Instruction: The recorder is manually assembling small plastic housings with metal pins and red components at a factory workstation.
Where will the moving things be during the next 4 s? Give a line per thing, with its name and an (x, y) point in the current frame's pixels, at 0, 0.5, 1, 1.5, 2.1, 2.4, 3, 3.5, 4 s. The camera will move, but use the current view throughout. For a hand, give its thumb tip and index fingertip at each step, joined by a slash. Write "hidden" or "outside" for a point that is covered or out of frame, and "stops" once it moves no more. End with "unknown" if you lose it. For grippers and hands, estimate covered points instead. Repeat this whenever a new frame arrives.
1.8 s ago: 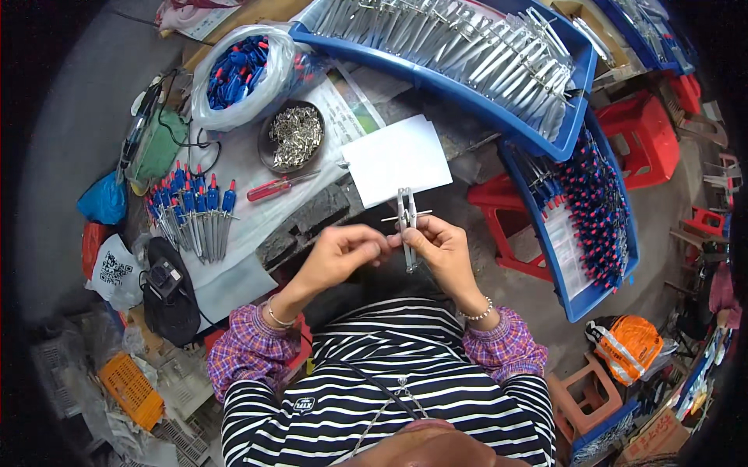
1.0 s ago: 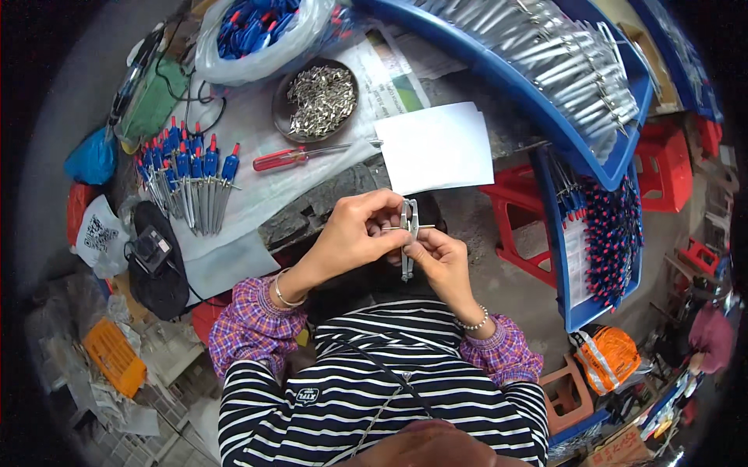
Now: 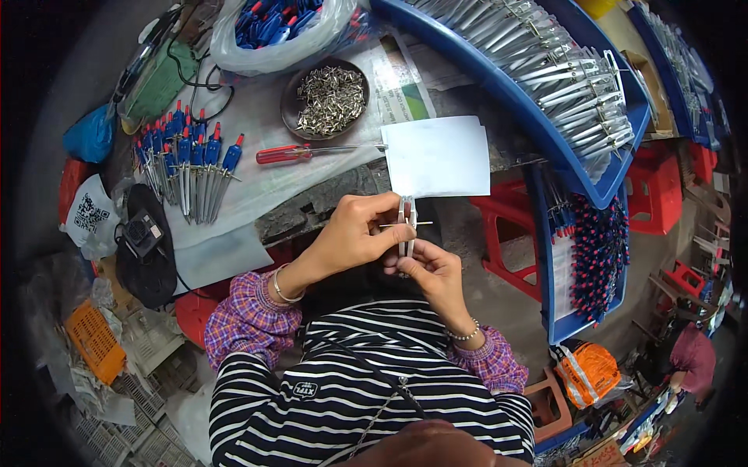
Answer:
metal compass legs with cross screw: (407, 229) (416, 229) (433, 202) (428, 204) (441, 206) (441, 206) (333, 59) (326, 60) (340, 62)
red-handled screwdriver: (303, 152) (303, 152) (304, 163) (367, 154) (336, 159) (312, 160) (299, 174) stops
left hand: (405, 230)/(402, 223) (389, 226)/(396, 208) (286, 173)/(298, 148) (365, 178)/(375, 154) (350, 172)/(359, 159) (299, 175)/(305, 155) (247, 95)/(261, 70) (252, 109)/(266, 84) (247, 26)/(255, 6)
right hand: (400, 261)/(393, 247) (417, 243)/(410, 245) (446, 221)/(447, 211) (442, 230)/(443, 223) (445, 222)/(440, 216) (449, 216)/(425, 215) (348, 67)/(351, 58) (347, 66)/(350, 60) (360, 73)/(364, 67)

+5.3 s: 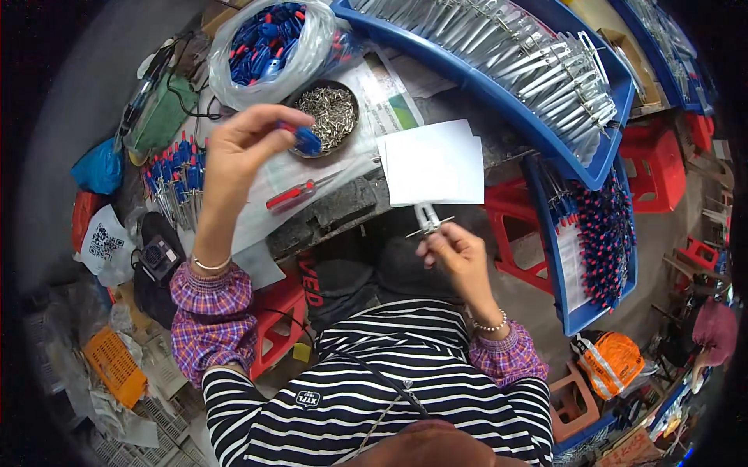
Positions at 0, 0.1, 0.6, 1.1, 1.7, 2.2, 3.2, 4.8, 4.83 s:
metal compass legs with cross screw: (431, 226) (460, 217) (478, 187) (457, 224) (411, 251) (424, 258) (397, 272) (390, 276) (390, 276)
blue plastic housing with red tip: (305, 139) (339, 155) (379, 118) (388, 167) (391, 217) (405, 236) (377, 258) (371, 263) (371, 264)
left hand: (285, 126)/(295, 112) (325, 138)/(339, 128) (396, 122)/(401, 115) (382, 152)/(391, 146) (390, 194)/(383, 194) (397, 250)/(412, 230) (376, 273)/(382, 250) (371, 278)/(375, 257) (371, 278)/(376, 256)
right hand: (432, 235)/(425, 242) (459, 226)/(448, 229) (477, 195)/(472, 201) (454, 233)/(445, 236) (409, 259)/(406, 264) (425, 266)/(424, 277) (399, 277)/(399, 289) (392, 281)/(393, 293) (392, 281)/(393, 293)

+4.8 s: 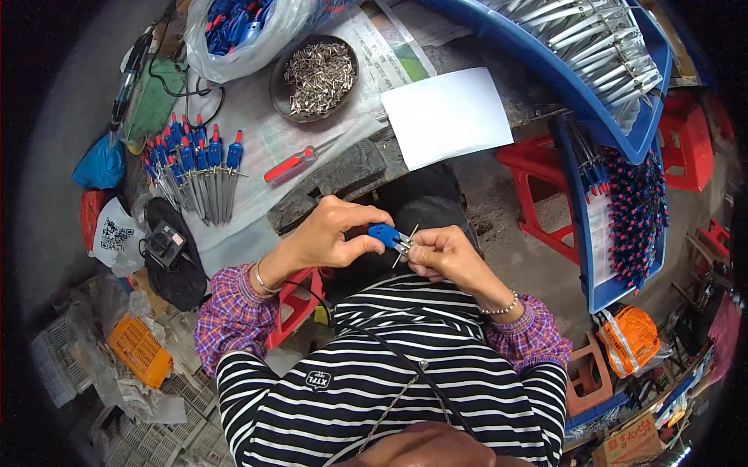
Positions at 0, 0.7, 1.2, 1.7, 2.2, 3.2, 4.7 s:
metal compass legs with cross screw: (406, 246) (404, 251) (402, 247) (403, 245) (404, 242) (405, 243) (419, 238)
blue plastic housing with red tip: (383, 235) (386, 243) (384, 239) (384, 236) (384, 232) (385, 233) (399, 220)
left hand: (384, 251)/(388, 227) (383, 254)/(389, 233) (381, 252)/(384, 230) (381, 252)/(385, 227) (382, 245)/(386, 223) (380, 245)/(387, 223) (317, 87)/(318, 79)

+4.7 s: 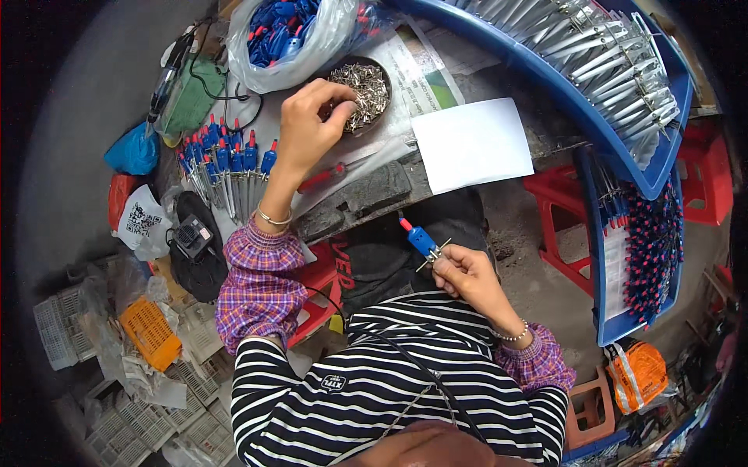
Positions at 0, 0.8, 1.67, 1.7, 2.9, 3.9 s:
left hand: (350, 105)/(352, 98) (403, 235)/(410, 226) (404, 238)/(410, 220) (404, 238)/(411, 217) (406, 254)/(417, 232) (333, 117)/(335, 98)

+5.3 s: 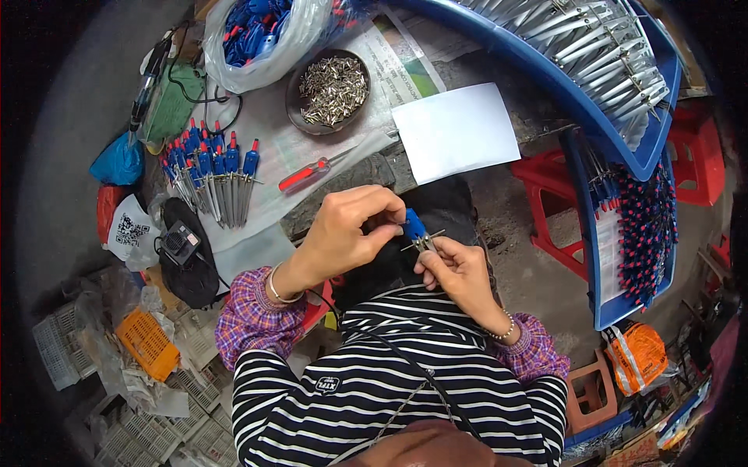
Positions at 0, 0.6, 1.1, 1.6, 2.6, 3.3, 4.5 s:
metal compass legs with cross screw: (425, 244) (424, 246) (423, 248) (421, 249) (418, 255) (446, 212) (434, 195)
blue plastic housing with red tip: (414, 224) (412, 228) (411, 232) (408, 229) (401, 233) (433, 181) (429, 172)
red-handled screwdriver: (317, 167) (317, 167) (317, 167) (317, 167) (317, 167) (322, 165) (391, 154)
left hand: (395, 228)/(398, 216) (392, 228)/(393, 220) (395, 232)/(400, 220) (392, 231)/(397, 227) (400, 238)/(404, 210) (312, 179)/(323, 154) (419, 164)/(430, 154)
right hand: (424, 255)/(420, 261) (426, 258)/(423, 244) (424, 261)/(421, 255) (420, 264)/(417, 262) (418, 267)/(410, 265) (445, 217)/(435, 224) (436, 202)/(424, 202)

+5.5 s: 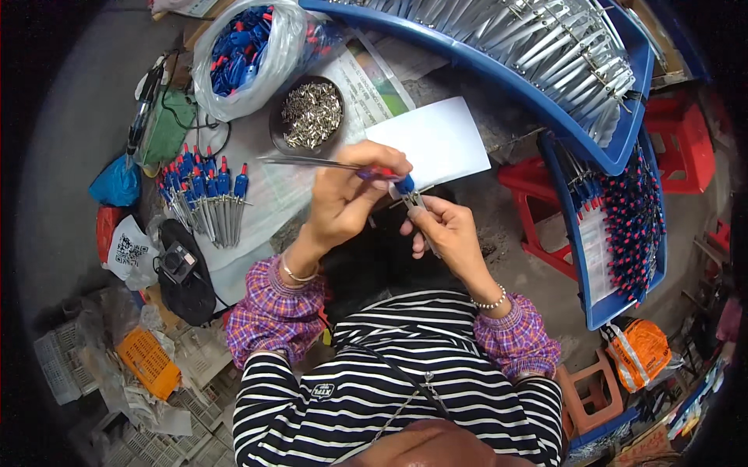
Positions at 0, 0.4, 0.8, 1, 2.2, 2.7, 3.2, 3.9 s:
metal compass legs with cross screw: (415, 204) (415, 227) (380, 253) (367, 257) (232, 223) stops
blue plastic housing with red tip: (403, 183) (394, 197) (357, 225) (340, 236) (243, 187) stops
red-handled screwdriver: (351, 168) (311, 186) (291, 197) stops
left hand: (385, 180)/(389, 160) (294, 199)/(302, 183) (352, 246)/(355, 219) (346, 256)/(348, 228) (213, 118)/(215, 96) (224, 136)/(231, 119) (227, 145)/(235, 124) (223, 147)/(234, 129)
right hand: (413, 212)/(403, 215) (409, 239)/(398, 237) (380, 258)/(375, 258) (371, 265)/(365, 258) (329, 137)/(289, 116) (341, 89)/(319, 74) (516, 27)/outside (608, 34)/(606, 27)

